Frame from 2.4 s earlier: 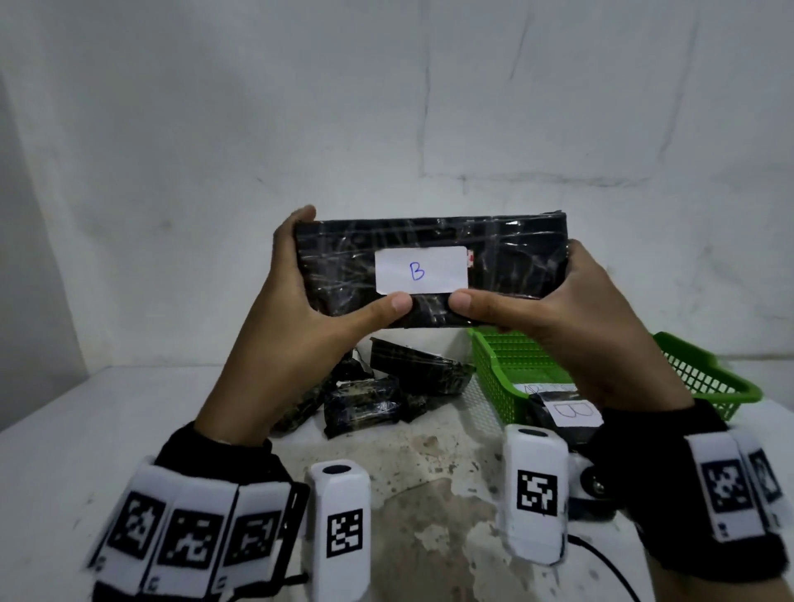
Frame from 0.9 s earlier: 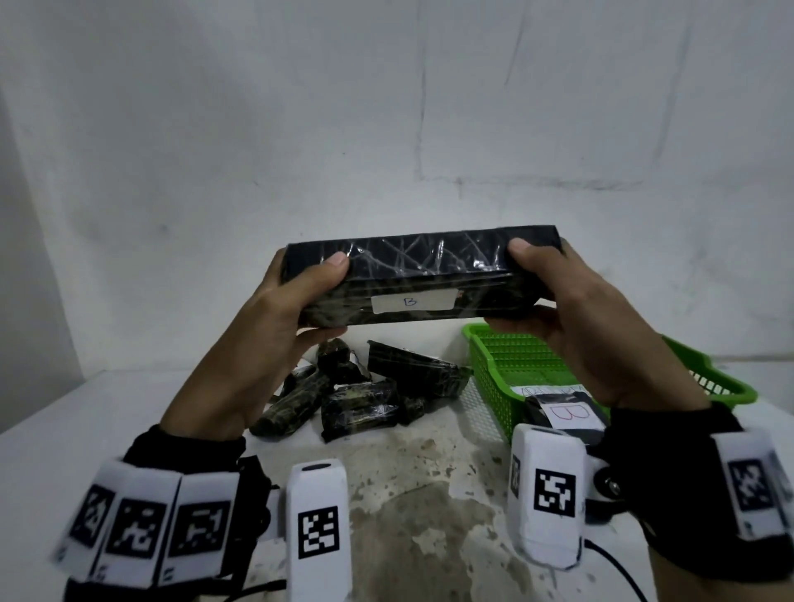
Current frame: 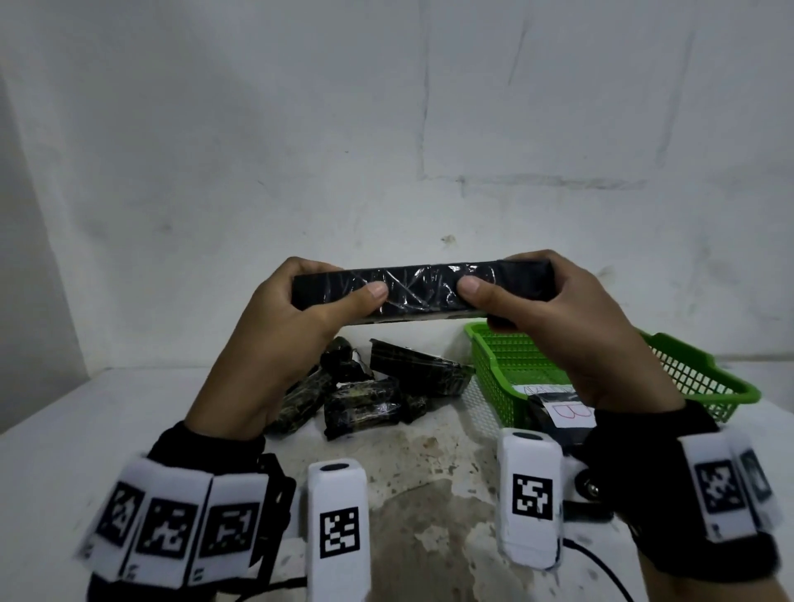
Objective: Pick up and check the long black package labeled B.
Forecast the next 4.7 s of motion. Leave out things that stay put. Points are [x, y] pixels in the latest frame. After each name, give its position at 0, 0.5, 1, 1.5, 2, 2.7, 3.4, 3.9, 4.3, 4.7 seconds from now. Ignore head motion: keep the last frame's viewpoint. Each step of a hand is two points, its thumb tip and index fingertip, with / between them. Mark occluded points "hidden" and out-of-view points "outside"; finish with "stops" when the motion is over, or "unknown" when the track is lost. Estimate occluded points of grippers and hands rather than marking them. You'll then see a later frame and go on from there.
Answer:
long black package labeled B: [423, 289] [424, 284] [416, 283] [406, 265] [408, 271] [403, 273] [413, 277] [419, 290] [417, 292] [410, 290]
left hand: [397, 283]/[355, 275] [402, 284]/[356, 256] [384, 276]/[343, 234] [340, 268]/[341, 241] [382, 282]/[333, 221] [386, 278]/[322, 206] [385, 284]/[327, 213] [359, 243]/[330, 239] [368, 251]/[344, 256] [342, 241]/[324, 243]
right hand: [462, 283]/[483, 272] [437, 281]/[503, 240] [440, 267]/[495, 238] [485, 262]/[483, 237] [451, 291]/[485, 220] [430, 280]/[488, 225] [493, 238]/[494, 234] [505, 237]/[498, 233] [460, 253]/[495, 237] [429, 277]/[487, 241]

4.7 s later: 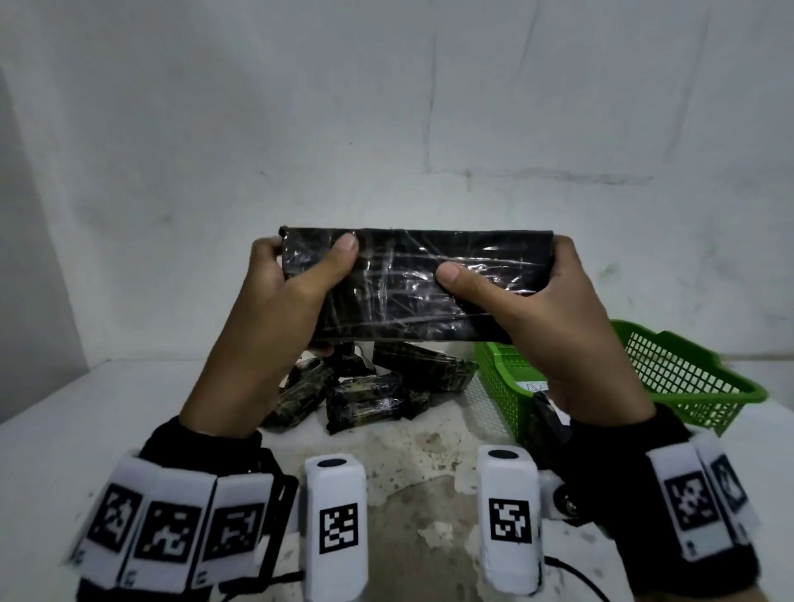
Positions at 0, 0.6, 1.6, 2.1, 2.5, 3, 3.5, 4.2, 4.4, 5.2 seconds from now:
long black package labeled B: [418, 283] [443, 271] [448, 274] [433, 272] [429, 277] [429, 273] [439, 281] [425, 284] [424, 285] [436, 288]
left hand: [350, 231]/[330, 234] [424, 317]/[345, 200] [357, 225]/[356, 225] [358, 218]/[357, 233] [330, 208]/[356, 239] [332, 237]/[338, 256] [374, 242]/[376, 256] [380, 258]/[347, 249] [391, 261]/[351, 255] [415, 277]/[361, 262]
right hand: [439, 270]/[497, 234] [459, 312]/[524, 222] [482, 247]/[542, 226] [550, 204]/[529, 220] [551, 208]/[508, 234] [533, 225]/[511, 252] [518, 238]/[509, 256] [482, 251]/[492, 267] [466, 266]/[493, 267] [448, 280]/[516, 248]

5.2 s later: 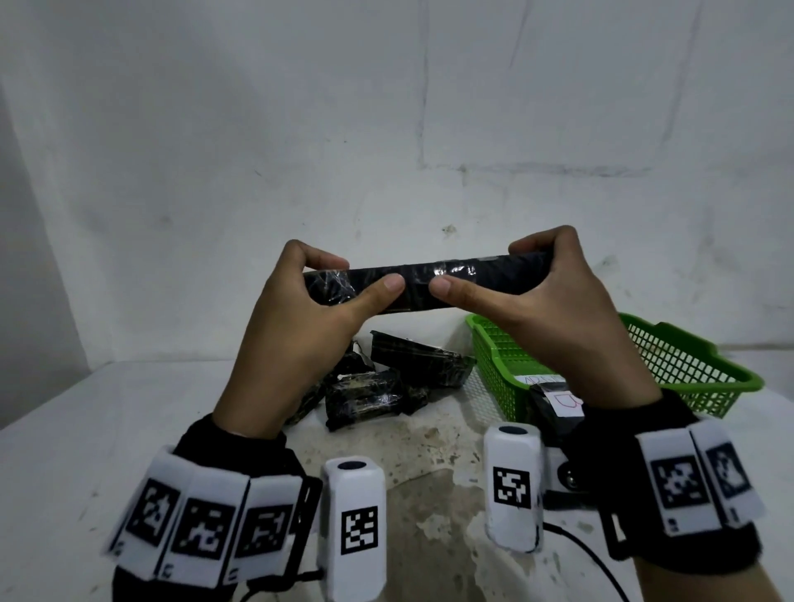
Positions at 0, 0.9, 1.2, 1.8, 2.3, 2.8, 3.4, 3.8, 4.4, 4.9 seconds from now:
long black package labeled B: [427, 283] [421, 265] [426, 265] [426, 274] [432, 273] [424, 279] [440, 289] [424, 292] [418, 281] [410, 316]
left hand: [405, 273]/[353, 259] [389, 270]/[319, 218] [382, 280]/[316, 202] [408, 288]/[330, 214] [411, 280]/[334, 215] [400, 261]/[327, 223] [361, 230]/[362, 254] [400, 262]/[349, 249] [389, 287]/[340, 237] [426, 335]/[398, 255]
right hand: [437, 275]/[507, 242] [498, 259]/[524, 195] [483, 267]/[525, 187] [451, 277]/[517, 193] [459, 265]/[523, 199] [501, 227]/[512, 217] [492, 228]/[526, 225] [439, 270]/[515, 228] [443, 292]/[492, 254] [449, 262]/[425, 264]

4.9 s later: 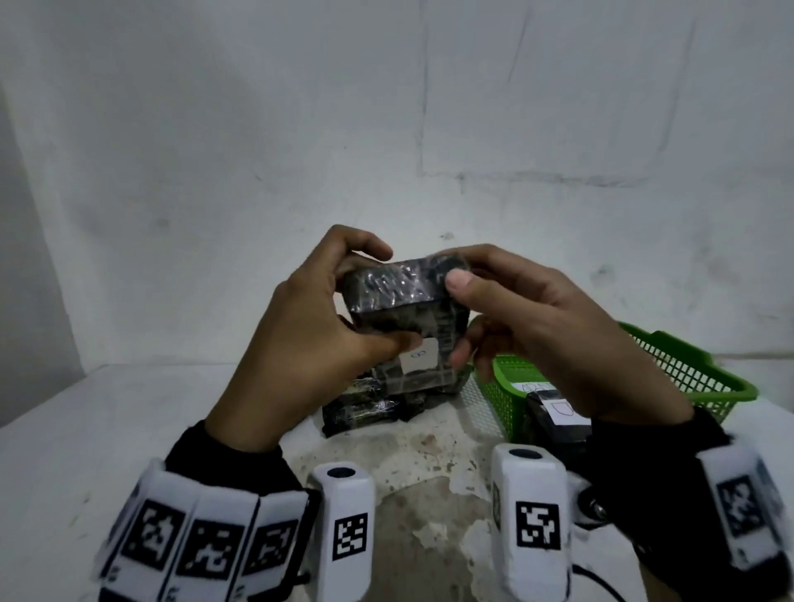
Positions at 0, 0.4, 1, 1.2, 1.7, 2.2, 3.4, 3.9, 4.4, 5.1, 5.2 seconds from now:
long black package labeled B: [409, 323] [431, 305] [431, 288] [429, 292] [422, 297] [414, 255] [420, 294] [410, 321] [414, 339] [417, 321] [416, 315]
left hand: [425, 342]/[398, 262] [407, 279]/[410, 275] [424, 291]/[420, 267] [414, 289]/[417, 278] [417, 273]/[417, 285] [405, 271]/[351, 224] [393, 276]/[401, 280] [391, 277]/[394, 269] [394, 280]/[395, 260] [392, 267]/[408, 269] [394, 265]/[404, 274]
right hand: [448, 270]/[424, 272] [458, 293]/[442, 270] [453, 305]/[443, 273] [457, 289]/[442, 273] [440, 291]/[438, 283] [435, 311]/[464, 215] [431, 298]/[421, 294] [427, 296]/[421, 295] [429, 278]/[428, 283] [432, 293]/[431, 250] [433, 291]/[429, 250]

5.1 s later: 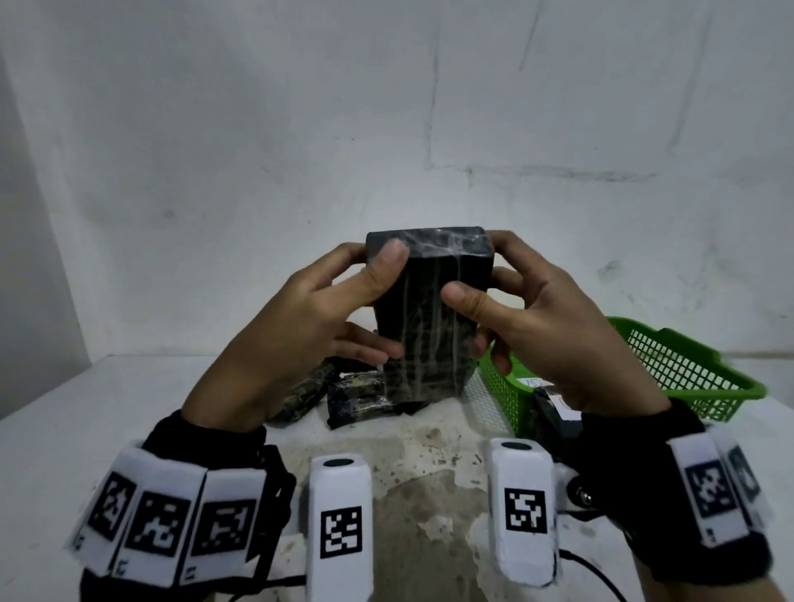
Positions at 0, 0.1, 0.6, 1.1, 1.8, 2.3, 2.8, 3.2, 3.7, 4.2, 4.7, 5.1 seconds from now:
long black package labeled B: [429, 313] [429, 307] [441, 278] [440, 284] [435, 292] [425, 268] [436, 270] [429, 307] [421, 306] [556, 313] [757, 379] [718, 472]
left hand: [406, 258]/[420, 261] [408, 255]/[415, 266] [419, 280]/[431, 259] [429, 287]/[433, 255] [421, 284]/[428, 267] [409, 282]/[378, 230] [409, 303]/[407, 258] [405, 292]/[402, 270] [383, 257]/[389, 273] [467, 310]/[427, 287] [595, 436]/[514, 385] [576, 475]/[518, 422]
right hand: [445, 285]/[443, 242] [447, 282]/[441, 241] [465, 269]/[435, 256] [453, 300]/[435, 262] [462, 282]/[439, 258] [445, 310]/[445, 243] [460, 281]/[478, 218] [451, 283]/[451, 230] [454, 308]/[449, 239] [622, 304]/[636, 265] outside outside/[788, 457]

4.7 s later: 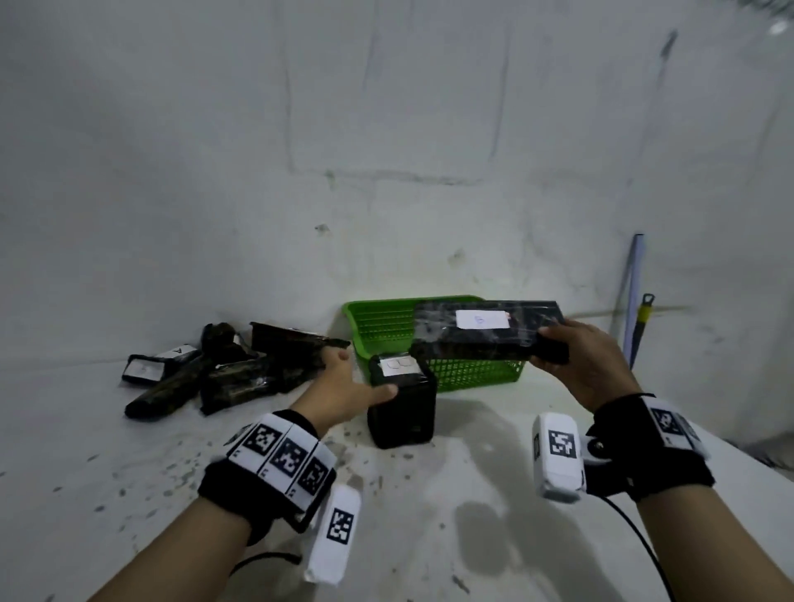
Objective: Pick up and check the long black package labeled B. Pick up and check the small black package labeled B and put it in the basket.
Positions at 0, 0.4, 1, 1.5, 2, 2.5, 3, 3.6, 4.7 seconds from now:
long black package labeled B: [488, 330] [497, 399] [479, 401] [435, 386] stops
small black plastic-wrapped package: [238, 384] [238, 384] [238, 384] [238, 384] [223, 376] [214, 375] [173, 259] [166, 275] [180, 284]
left hand: [395, 383]/[348, 354] [398, 417]/[364, 384] [397, 410]/[363, 383] [306, 391]/[302, 397] [240, 385]/[216, 355] [230, 369]/[213, 353] [214, 285]/[200, 246] [201, 276]/[205, 256] [205, 262]/[213, 278]
right hand: [539, 333]/[539, 324] [545, 385]/[544, 384] [519, 392]/[529, 409] [430, 299]/[426, 284] [288, 385]/[291, 383] [283, 394]/[287, 394] [261, 233]/[255, 234] [246, 285]/[243, 260] [244, 267]/[238, 276]

